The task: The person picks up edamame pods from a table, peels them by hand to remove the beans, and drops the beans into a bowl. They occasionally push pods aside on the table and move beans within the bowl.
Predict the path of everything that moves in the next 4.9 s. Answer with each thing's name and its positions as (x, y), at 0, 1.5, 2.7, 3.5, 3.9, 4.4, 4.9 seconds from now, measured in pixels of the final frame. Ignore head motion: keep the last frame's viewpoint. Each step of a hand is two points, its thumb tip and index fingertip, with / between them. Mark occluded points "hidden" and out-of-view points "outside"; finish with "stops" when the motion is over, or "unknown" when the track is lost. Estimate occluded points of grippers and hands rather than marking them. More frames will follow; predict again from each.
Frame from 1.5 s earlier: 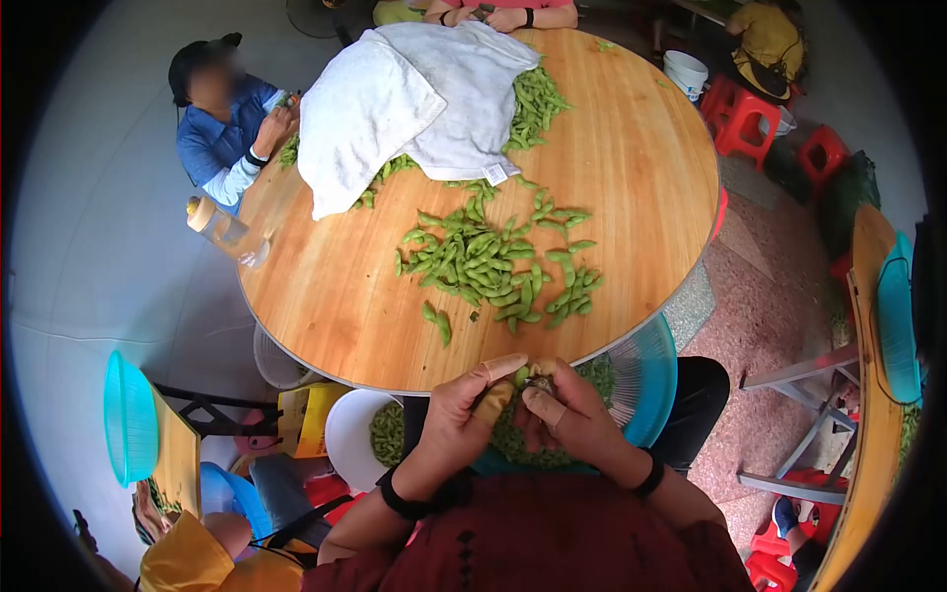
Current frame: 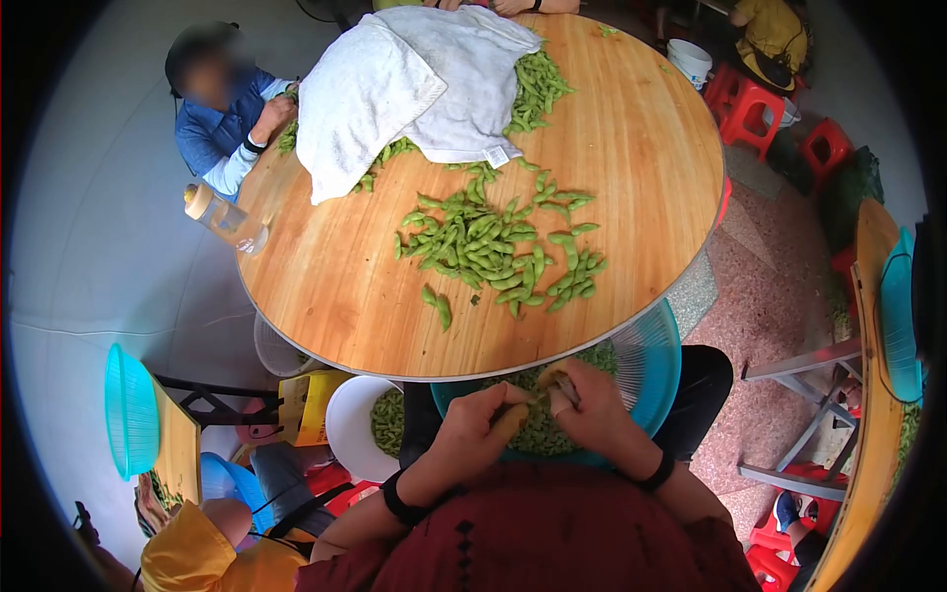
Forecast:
small metal peeling blade: (567, 389) (541, 368) (557, 395) (561, 401) (550, 392) (534, 380) (518, 383)
green edamame pod: (444, 311) (518, 357) (527, 390) (535, 394) hidden hidden hidden
green edamame pod: (428, 295) (428, 295) (428, 295) (428, 295) (428, 295) (506, 367) (493, 379)
left hand: (523, 414)/(527, 410) (499, 379)/(515, 342) (511, 391)/(516, 383) (525, 417)/(528, 379) (413, 333)/(414, 320) (498, 373)/(506, 355) (489, 390)/(494, 382)
right hand: (543, 403)/(544, 390) (538, 376)/(523, 366) (533, 407)/(534, 394) (539, 413)/(545, 396) (542, 417)/(545, 404) (525, 394)/(513, 381) (518, 391)/(520, 377)

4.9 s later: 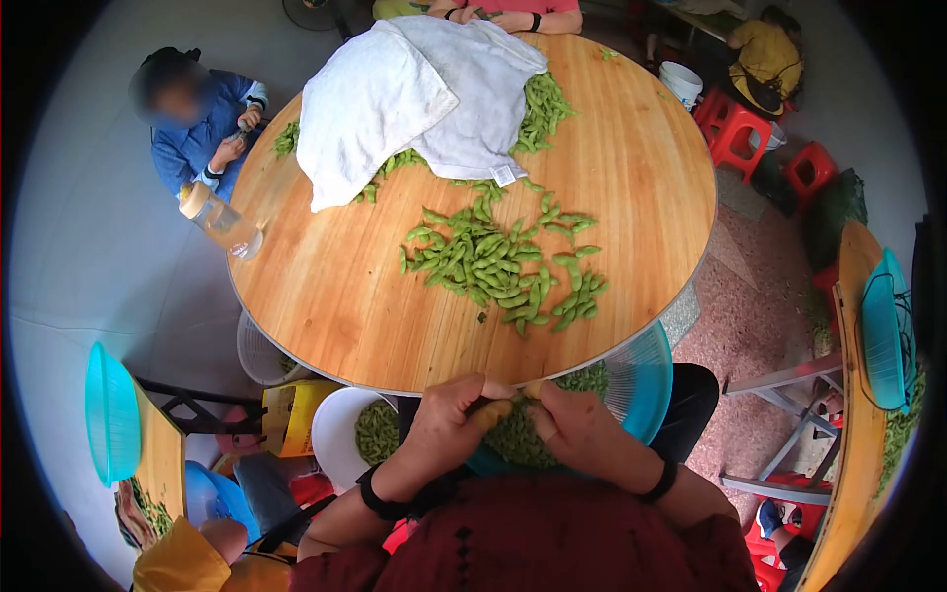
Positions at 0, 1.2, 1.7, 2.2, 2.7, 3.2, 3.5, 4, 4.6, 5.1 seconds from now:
small metal peeling blade: (533, 400) (572, 408) (579, 418) (572, 427) (584, 427) (589, 425) (551, 391) (537, 383) (560, 421) (558, 410)
green edamame pod: hidden hidden hidden hidden hidden (422, 263) (456, 312) (513, 372) (532, 424) (534, 404)
left hand: (501, 407)/(507, 399) (463, 364)/(464, 341) (471, 374)/(423, 315) (490, 367)/(477, 316) (282, 357)/(271, 359) (423, 271)/(420, 260) (446, 326)/(451, 312) (493, 388)/(504, 374) (517, 437)/(524, 424) (516, 419)/(530, 399)
right hand: (533, 408)/(534, 394) (556, 415)/(558, 402) (563, 428)/(567, 418) (562, 436)/(561, 427) (571, 435)/(567, 426) (576, 434)/(570, 416) (538, 405)/(526, 383) (533, 395)/(523, 365) (555, 427)/(537, 428) (537, 419)/(535, 402)

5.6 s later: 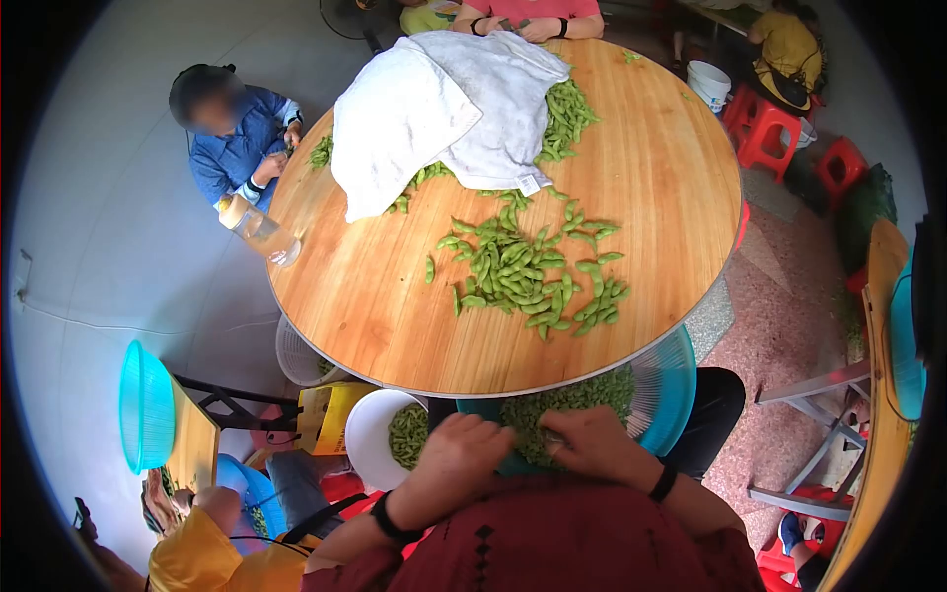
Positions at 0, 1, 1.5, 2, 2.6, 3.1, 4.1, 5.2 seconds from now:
small metal peeling blade: (553, 438) (553, 383) (558, 389) (578, 415) (573, 405) (587, 403) (561, 420) (568, 423)
green edamame pod: hidden (539, 375) (544, 378) (553, 384) (552, 395) (563, 409) hidden hidden
left hand: (506, 454)/(511, 438) (522, 393)/(534, 363) (529, 384)/(547, 359) (550, 405)/(557, 376) (536, 397)/(540, 392) (546, 423)/(557, 404) (539, 452)/(544, 402) (413, 288)/(418, 278)
right hand: (550, 440)/(549, 427) (545, 390)/(535, 383) (551, 398)/(543, 389) (564, 395)/(548, 392) (566, 409)/(552, 400) (567, 416)/(572, 398) (552, 434)/(536, 418) (557, 434)/(556, 425)

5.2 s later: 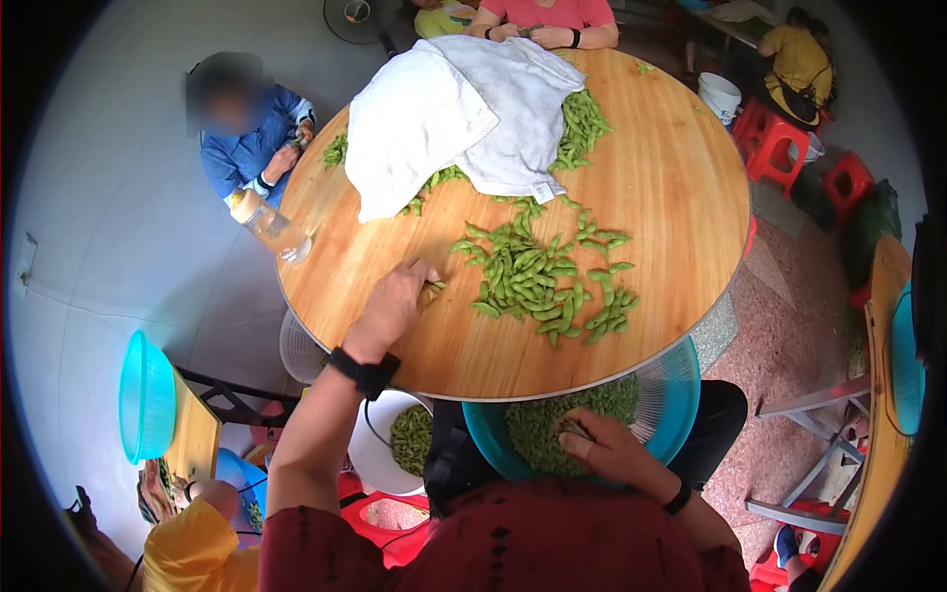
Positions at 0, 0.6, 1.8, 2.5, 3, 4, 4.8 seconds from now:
small metal peeling blade: (576, 429) (575, 404) (578, 407) (596, 417) (608, 420) (627, 316) (618, 261)
green edamame pod: (435, 284) (551, 389) (564, 397) (575, 417) hidden hidden hidden
pile of edamame pods: (534, 275) (534, 275) (534, 275) (534, 275) (534, 275) (533, 265) (486, 261)
left hand: (426, 290)/(431, 281) (536, 403)/(556, 370) (548, 410)/(555, 390) (559, 428)/(569, 409) (547, 432)/(548, 400) (588, 353)/(616, 306) (560, 230)/(578, 204)
right hand: (565, 440)/(563, 431) (565, 412)/(557, 410) (570, 410)/(559, 401) (575, 424)/(573, 422) (589, 421)/(594, 405) (629, 319)/(634, 289) (617, 264)/(617, 242)

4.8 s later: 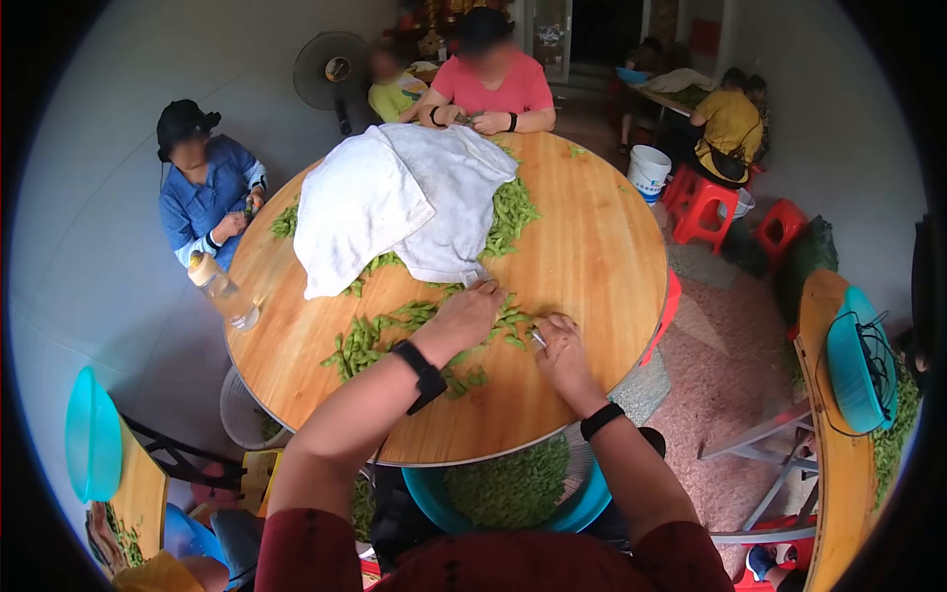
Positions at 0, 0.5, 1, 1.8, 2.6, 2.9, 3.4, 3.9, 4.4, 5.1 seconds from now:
small metal peeling blade: (539, 339) (494, 382) (501, 404) (499, 465) (510, 459) (512, 470) (509, 465) (528, 492) (513, 472) (515, 473)
green edamame pod: hidden hidden hidden (476, 460) (490, 451) (501, 464) (495, 453) (499, 462) (494, 463) (503, 476)
pile of edamame pods: (420, 340) (393, 349) (386, 350) (401, 361) stops
left hand: (486, 314)/(502, 289) (471, 360)/(475, 357) (453, 361)/(456, 352) (454, 464)/(467, 446) (471, 461)/(488, 438) (484, 471)/(499, 450) (477, 464)/(492, 441) (487, 471)/(499, 456) (481, 468)/(485, 460) (493, 492)/(503, 478)
right hand: (537, 341)/(537, 322) (492, 383)/(481, 369) (489, 404)/(488, 393) (494, 449)/(480, 457) (504, 464)/(494, 465) (502, 473)/(491, 471) (503, 472)/(490, 462) (510, 470)/(489, 467) (506, 476)/(495, 469) (517, 480)/(513, 467)

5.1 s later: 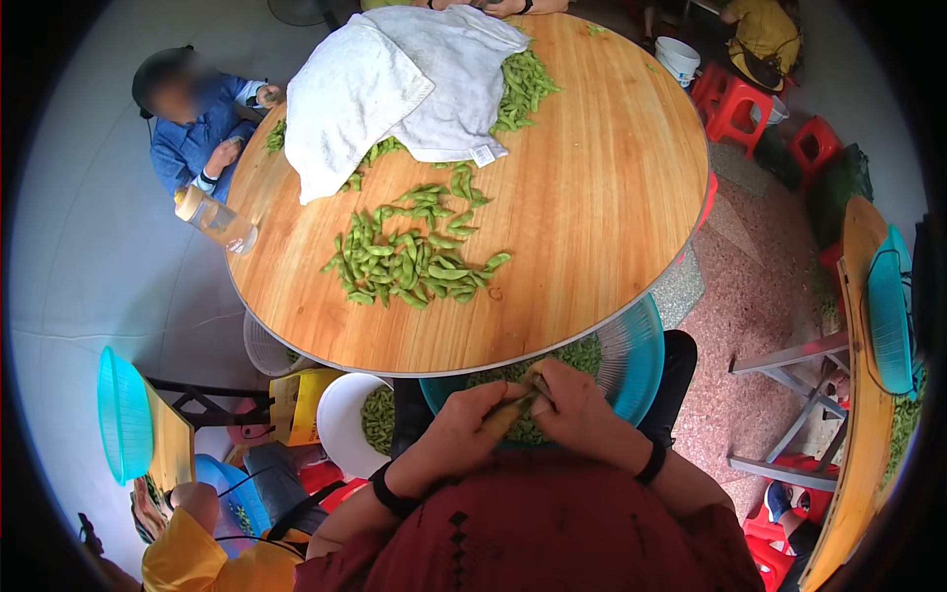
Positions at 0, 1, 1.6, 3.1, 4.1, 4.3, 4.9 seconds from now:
small metal peeling blade: (542, 385) hidden (535, 365) (511, 367) (524, 352) (528, 352) (544, 376)
green edamame pod: hidden hidden (474, 319) (486, 365) hidden hidden hidden
green edamame pod: hidden hidden hidden hidden (512, 333) (513, 337) (530, 369)
left hand: (515, 410)/(526, 391) (411, 359)/(415, 345) (470, 321)/(474, 310) (471, 373)/(482, 354) (495, 348)/(502, 329) (498, 355)/(514, 331) (509, 379)/(525, 352)
right hand: (543, 394)/(538, 378) (533, 409)/(532, 394) (520, 382)/(505, 362) (502, 374)/(495, 368) (518, 362)/(505, 350) (518, 362)/(508, 350) (535, 384)/(524, 372)

